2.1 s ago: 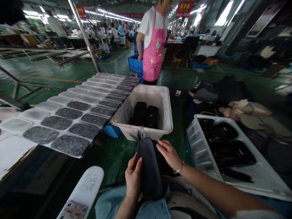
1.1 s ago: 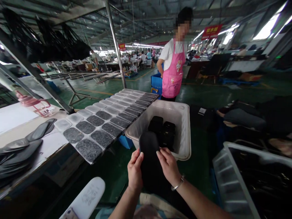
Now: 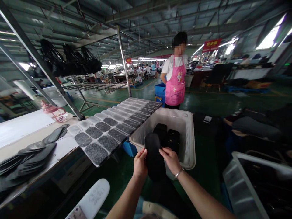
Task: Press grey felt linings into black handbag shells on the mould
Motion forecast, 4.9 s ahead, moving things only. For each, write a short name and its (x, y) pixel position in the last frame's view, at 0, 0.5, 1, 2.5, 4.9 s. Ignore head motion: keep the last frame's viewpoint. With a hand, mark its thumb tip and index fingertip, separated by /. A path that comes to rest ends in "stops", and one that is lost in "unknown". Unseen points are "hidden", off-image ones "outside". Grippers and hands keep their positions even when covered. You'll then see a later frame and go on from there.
black oval bag base panel: (154, 156) (152, 163) (154, 164) (157, 155) (154, 175)
left hand: (148, 150)/(147, 148) (145, 151)/(143, 147) (149, 149)/(148, 143) (142, 164)/(137, 159) unknown
right hand: (160, 150)/(158, 149) (156, 149)/(155, 143) (156, 148)/(153, 143) (172, 144)/(169, 140) (158, 167)/(157, 163)

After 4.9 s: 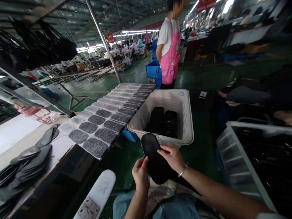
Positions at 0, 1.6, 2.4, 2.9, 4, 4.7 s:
black oval bag base panel: (156, 158) (152, 126) (169, 131) (168, 139) (160, 128) (161, 128)
right hand: (159, 151)/(158, 147) (157, 122)/(157, 110) (173, 120)/(174, 103) (170, 120)/(167, 110) (166, 124)/(166, 127) (165, 123)/(164, 123)

